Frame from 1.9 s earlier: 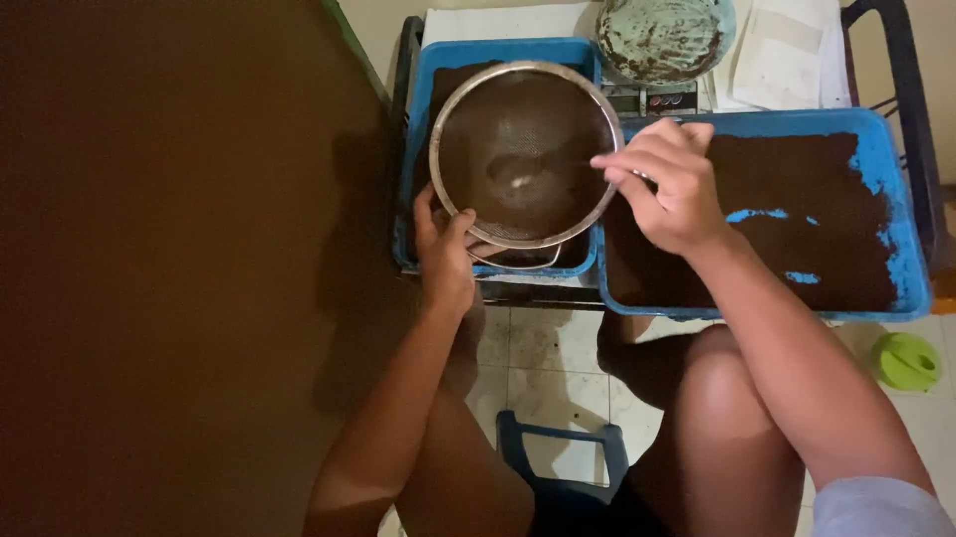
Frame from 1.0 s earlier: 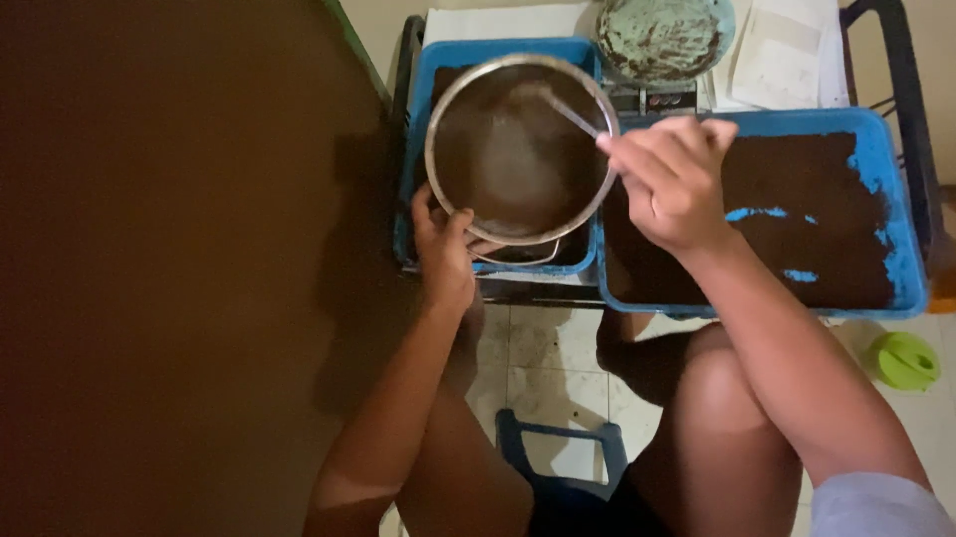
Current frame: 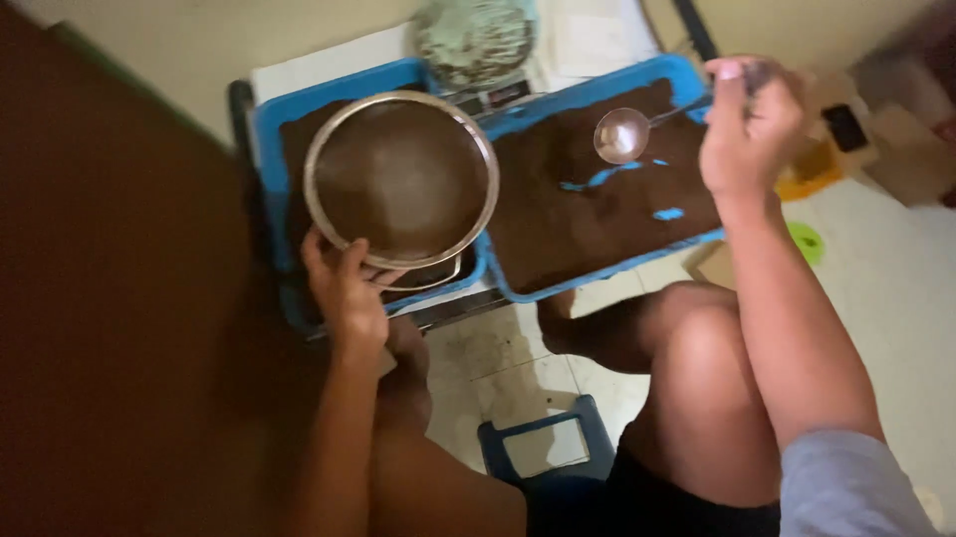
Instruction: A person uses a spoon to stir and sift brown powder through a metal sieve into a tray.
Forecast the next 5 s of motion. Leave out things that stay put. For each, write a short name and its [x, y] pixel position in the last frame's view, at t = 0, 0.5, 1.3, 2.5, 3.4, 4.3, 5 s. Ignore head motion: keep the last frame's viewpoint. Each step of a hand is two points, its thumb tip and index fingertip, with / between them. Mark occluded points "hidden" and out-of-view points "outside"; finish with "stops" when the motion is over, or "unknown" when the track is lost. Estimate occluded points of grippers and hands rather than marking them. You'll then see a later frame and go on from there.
round metal sieve: [402, 180] [384, 185] [383, 192] [398, 195] [383, 196] [370, 190] [376, 188]
long metal spoon: [675, 112] [755, 126] [621, 153] [613, 118] [425, 163] [392, 186] [410, 160]
left hand: [362, 244]/[327, 221] [347, 257]/[309, 228] [344, 263]/[316, 235] [354, 259]/[325, 231] [345, 259]/[315, 237] [337, 258]/[298, 241] [339, 255]/[301, 239]
right hand: [736, 66]/[714, 71] [780, 86]/[778, 114] [621, 110]/[630, 138] [665, 65]/[648, 85] [434, 153]/[435, 150] [414, 208]/[410, 199] [434, 180]/[429, 172]

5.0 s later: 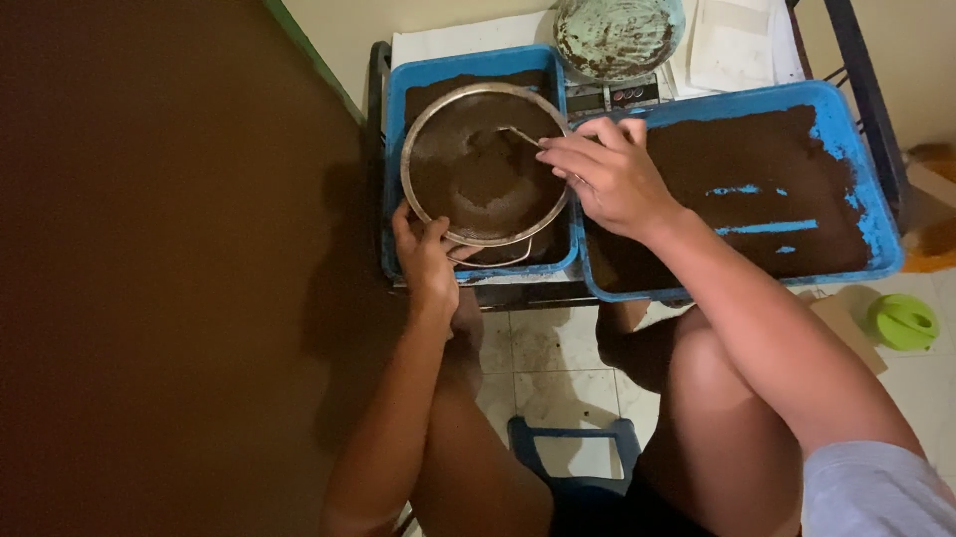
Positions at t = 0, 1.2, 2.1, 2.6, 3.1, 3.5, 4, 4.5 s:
round metal sieve: [487, 164] [493, 164] [459, 168] [502, 173] [463, 171] [465, 168] [510, 167] [499, 162]
long metal spoon: [533, 142] [549, 128] [527, 170] [524, 171] [529, 175] [545, 182] [541, 126] [557, 137]
left hand: [439, 218]/[408, 198] [442, 218]/[409, 197] [414, 226]/[382, 204] [438, 225]/[413, 199] [417, 225]/[385, 204] [420, 224]/[387, 201] [454, 221]/[426, 192] [448, 218]/[416, 191]
right hand: [552, 165]/[547, 157] [585, 144]/[568, 137] [560, 197]/[550, 191] [549, 192]/[546, 188] [558, 197]/[557, 190] [579, 202]/[572, 197] [567, 163]/[554, 147] [570, 163]/[567, 152]

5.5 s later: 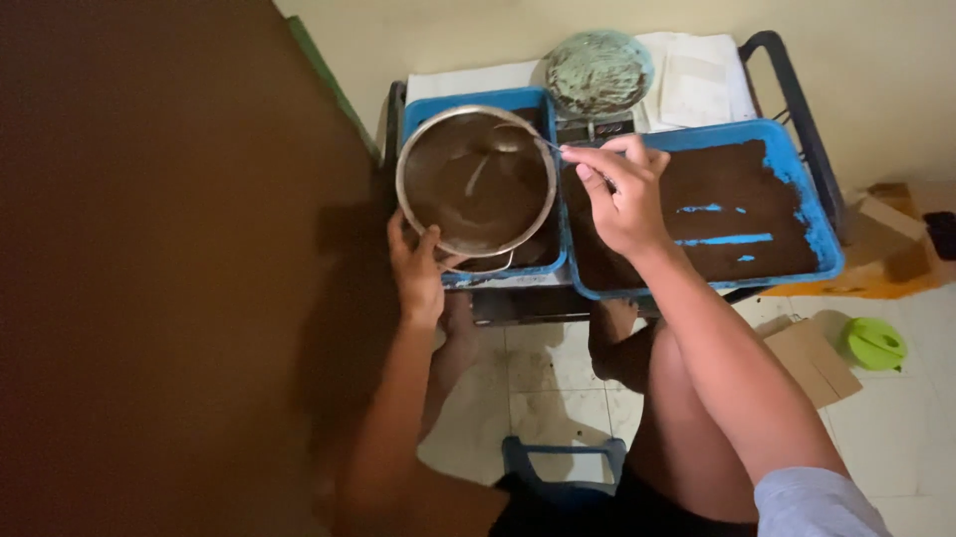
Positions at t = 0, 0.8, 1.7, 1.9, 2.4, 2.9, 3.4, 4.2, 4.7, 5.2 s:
round metal sieve: [476, 180] [488, 198] [458, 187] [463, 193] [456, 190] [459, 193] [460, 197] [460, 194] [466, 198] [469, 199]
long metal spoon: [551, 146] [514, 153] [504, 149] [489, 153] [469, 168] [486, 153] [482, 157] [541, 115] [574, 117] [546, 120]
left hand: [431, 230]/[404, 208] [451, 257]/[418, 237] [418, 241]/[389, 223] [426, 249]/[392, 231] [418, 247]/[386, 230] [418, 250]/[385, 232] [419, 253]/[386, 233] [424, 254]/[389, 238] stops
right hand: [583, 164]/[565, 156] [543, 168]/[529, 165] [519, 174]/[509, 167] [498, 180]/[492, 171] [488, 192]/[481, 188] [509, 172]/[497, 166] [501, 183]/[495, 177] [586, 134]/[562, 134] [627, 116]/[594, 123] [598, 131]/[568, 135]

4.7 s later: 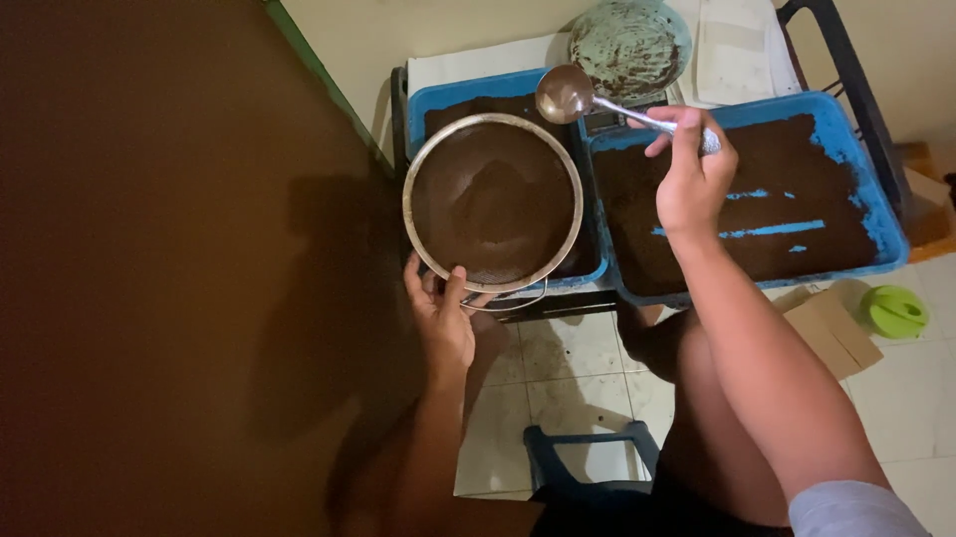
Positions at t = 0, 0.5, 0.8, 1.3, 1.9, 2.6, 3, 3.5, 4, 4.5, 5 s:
long metal spoon: [626, 112] [598, 119] [511, 190] [530, 206] [549, 157] [536, 211] [526, 222] [524, 192] [542, 184] [534, 214] [544, 205]
right hand: [696, 110]/[648, 117] [665, 132]/[622, 135] [532, 226]/[525, 209] [531, 215]/[540, 213] [575, 195]/[566, 185] [566, 216]/[563, 220] [551, 228]/[548, 235] [559, 208]/[548, 212] [566, 192]/[551, 195] [558, 218]/[548, 220] [578, 213]/[567, 215]

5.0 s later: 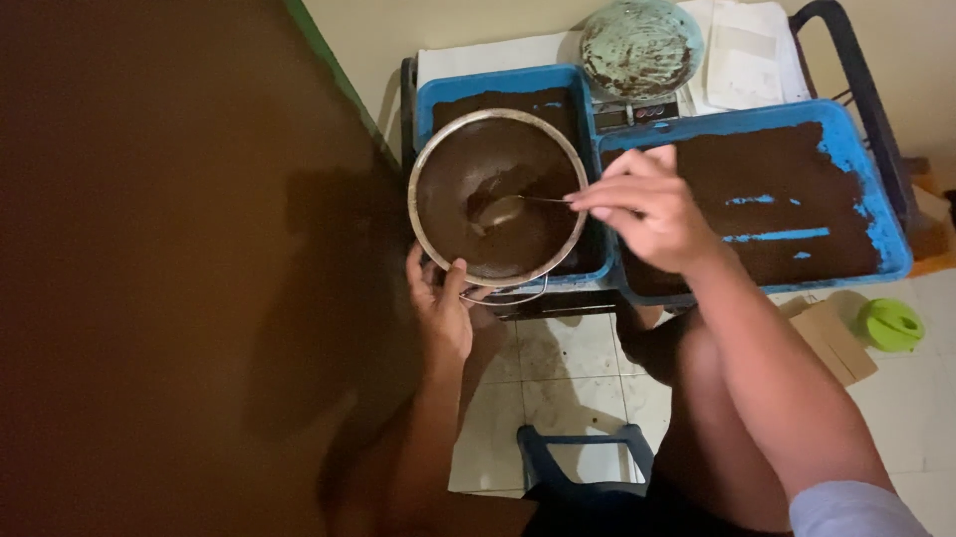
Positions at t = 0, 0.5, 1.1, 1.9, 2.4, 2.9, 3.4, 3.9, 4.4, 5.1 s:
round metal sieve: [497, 197] [509, 200] [514, 203] [507, 214] [482, 206] [519, 219] [480, 204] [511, 217] [499, 206] [476, 198]
long metal spoon: [553, 200] [549, 163] [558, 178] [531, 206] [565, 188] [533, 188] [569, 192] [547, 191] [536, 205] [522, 218]
left hand: [458, 262]/[418, 239] [465, 266]/[427, 241] [464, 267]/[428, 241] [449, 269]/[420, 238] [432, 263]/[400, 234] [455, 272]/[428, 237] [432, 262]/[401, 236] [449, 269]/[425, 237] [449, 266]/[417, 236] [434, 264]/[400, 238]
right hand: [587, 209]/[576, 210] [575, 181]/[561, 179] [589, 189]/[576, 190] [569, 212]/[557, 218] [599, 202]/[589, 204] [564, 207]/[552, 207] [602, 199]/[594, 202] [578, 201]/[569, 201] [567, 214]/[562, 217] [544, 224]/[545, 236]

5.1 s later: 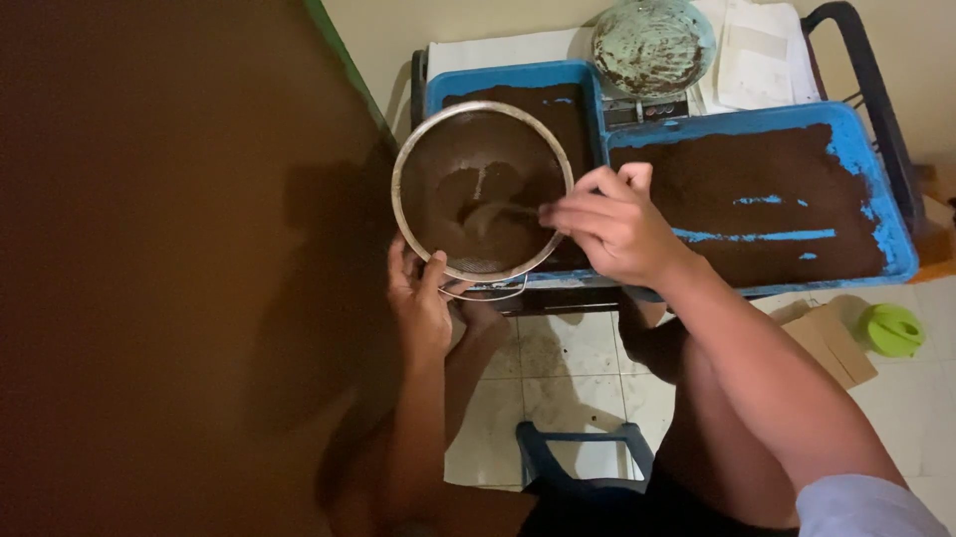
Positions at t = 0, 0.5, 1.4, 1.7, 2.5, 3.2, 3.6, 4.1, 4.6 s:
round metal sieve: [482, 191] [486, 190] [481, 187] [494, 191] [479, 214] [482, 210] [476, 205] [477, 204] [484, 204]
long metal spoon: [529, 210] [535, 199] [563, 174] [556, 192] [563, 164] [573, 146] [560, 163] [515, 227] [572, 152]
left hand: [439, 257]/[405, 230] [439, 256]/[410, 231] [436, 254]/[402, 236] [447, 253]/[415, 230] [435, 275]/[406, 252] [441, 272]/[406, 252] [434, 270]/[400, 248] [437, 271]/[400, 251] [442, 273]/[407, 251]
right hand: [551, 217]/[552, 230] [566, 217]/[554, 219] [607, 184]/[591, 185] [584, 197]/[575, 200] [599, 184]/[581, 181] [613, 163]/[593, 161] [588, 178]/[574, 176] [539, 234]/[536, 241] [613, 156]/[606, 143]

